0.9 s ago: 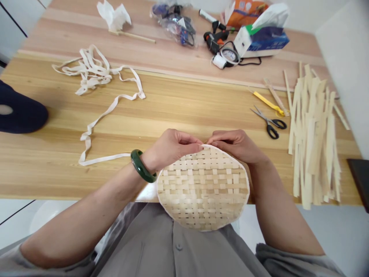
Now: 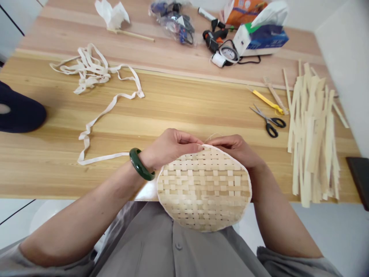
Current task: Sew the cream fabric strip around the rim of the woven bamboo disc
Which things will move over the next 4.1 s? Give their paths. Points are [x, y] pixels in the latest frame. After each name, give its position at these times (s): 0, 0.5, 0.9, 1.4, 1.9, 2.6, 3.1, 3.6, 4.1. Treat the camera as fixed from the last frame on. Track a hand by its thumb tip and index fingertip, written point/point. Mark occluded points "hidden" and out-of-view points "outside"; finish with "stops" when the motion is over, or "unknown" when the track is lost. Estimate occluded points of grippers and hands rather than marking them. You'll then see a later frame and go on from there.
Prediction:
round woven bamboo disc: [204, 188] [205, 188] [205, 188] [205, 188] [205, 188] [201, 188] [186, 184] [190, 188] [186, 187]
long cream fabric strip: [114, 100] [115, 100] [114, 101] [113, 101] [113, 100] [109, 96] [101, 100] [102, 101] [105, 100]
needle with thin white thread: [211, 137] [214, 137] [213, 138] [213, 138] [214, 136] [198, 139] [197, 140] [195, 140] [193, 140]
left hand: [206, 148]/[206, 150] [206, 149]/[206, 151] [204, 148]/[204, 149] [205, 148]/[206, 149] [206, 148]/[205, 150] [204, 144]/[202, 149] [184, 141]/[182, 148] [191, 146]/[188, 154] [193, 144]/[189, 151]
right hand: [210, 151]/[204, 148] [210, 154]/[203, 150] [210, 160]/[204, 152] [208, 161]/[205, 156] [208, 151]/[210, 150] [202, 139]/[199, 144] unknown

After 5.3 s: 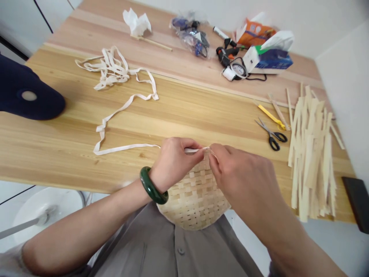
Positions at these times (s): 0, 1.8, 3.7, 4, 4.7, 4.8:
round woven bamboo disc: [195, 191] [202, 188] [209, 127] stops
needle with thin white thread: [209, 149] hidden [258, 131] stops
left hand: [203, 151]/[203, 156] [199, 148]/[197, 154] [295, 165]/[291, 180] [356, 254]/[347, 270] [182, 128]/[177, 124] [185, 127]/[177, 122]

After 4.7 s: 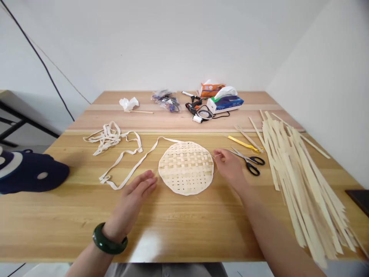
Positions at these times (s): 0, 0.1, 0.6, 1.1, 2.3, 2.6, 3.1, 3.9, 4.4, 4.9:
round woven bamboo disc: [186, 167] [186, 167] [183, 159] [182, 151] [187, 149] [185, 148] [188, 146] stops
left hand: [153, 178]/[153, 173] [157, 175]/[154, 170] [164, 154]/[165, 147] [155, 132]/[163, 136] [184, 165]/[185, 159] [182, 165]/[183, 160] [183, 164]/[185, 163] [184, 166]/[186, 165] [185, 166]/[185, 162] [188, 167]/[188, 162]
right hand: [217, 156]/[213, 153] [215, 156]/[211, 153] [217, 149]/[214, 147] [207, 156]/[206, 153] [208, 154]/[206, 150] [205, 156]/[204, 150] [206, 156]/[205, 149] [206, 156]/[204, 150] [203, 158]/[202, 153] [203, 159]/[201, 153]

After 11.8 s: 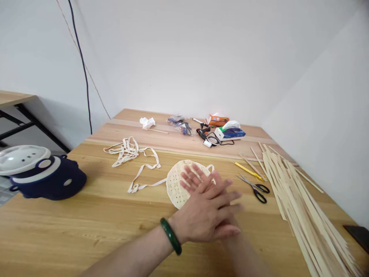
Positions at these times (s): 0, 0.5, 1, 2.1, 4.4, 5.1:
white paper tissue: [232, 125] [232, 125] [232, 125] [232, 125] [243, 102] [213, 180]
left hand: [239, 235]/[243, 210] [165, 148]/[187, 149] [227, 207]/[234, 194] [169, 145]/[172, 141] [178, 172]/[182, 162] [215, 175]/[225, 176]
right hand: [213, 175]/[194, 168] [250, 165]/[228, 154] [214, 169]/[211, 164] [211, 173]/[207, 167] [244, 101]/[244, 103] [213, 170]/[203, 159]

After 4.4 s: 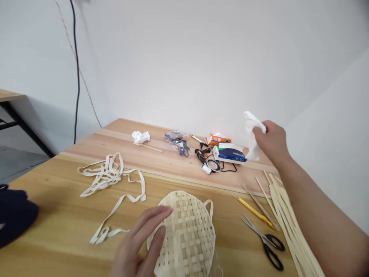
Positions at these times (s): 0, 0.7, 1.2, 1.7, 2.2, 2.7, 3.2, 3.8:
white paper tissue: [253, 131] [216, 275] [205, 273] outside [157, 265] [180, 251] [158, 275] outside
left hand: [163, 230]/[171, 212] [221, 264]/[235, 262] outside/[216, 227] outside [172, 218]/[173, 242] outside/[212, 275] outside/[166, 261] outside
right hand: [254, 130]/[254, 132] [217, 251]/[201, 219] [220, 250]/[201, 222] [193, 251]/[185, 268] outside [195, 233]/[189, 209] unknown

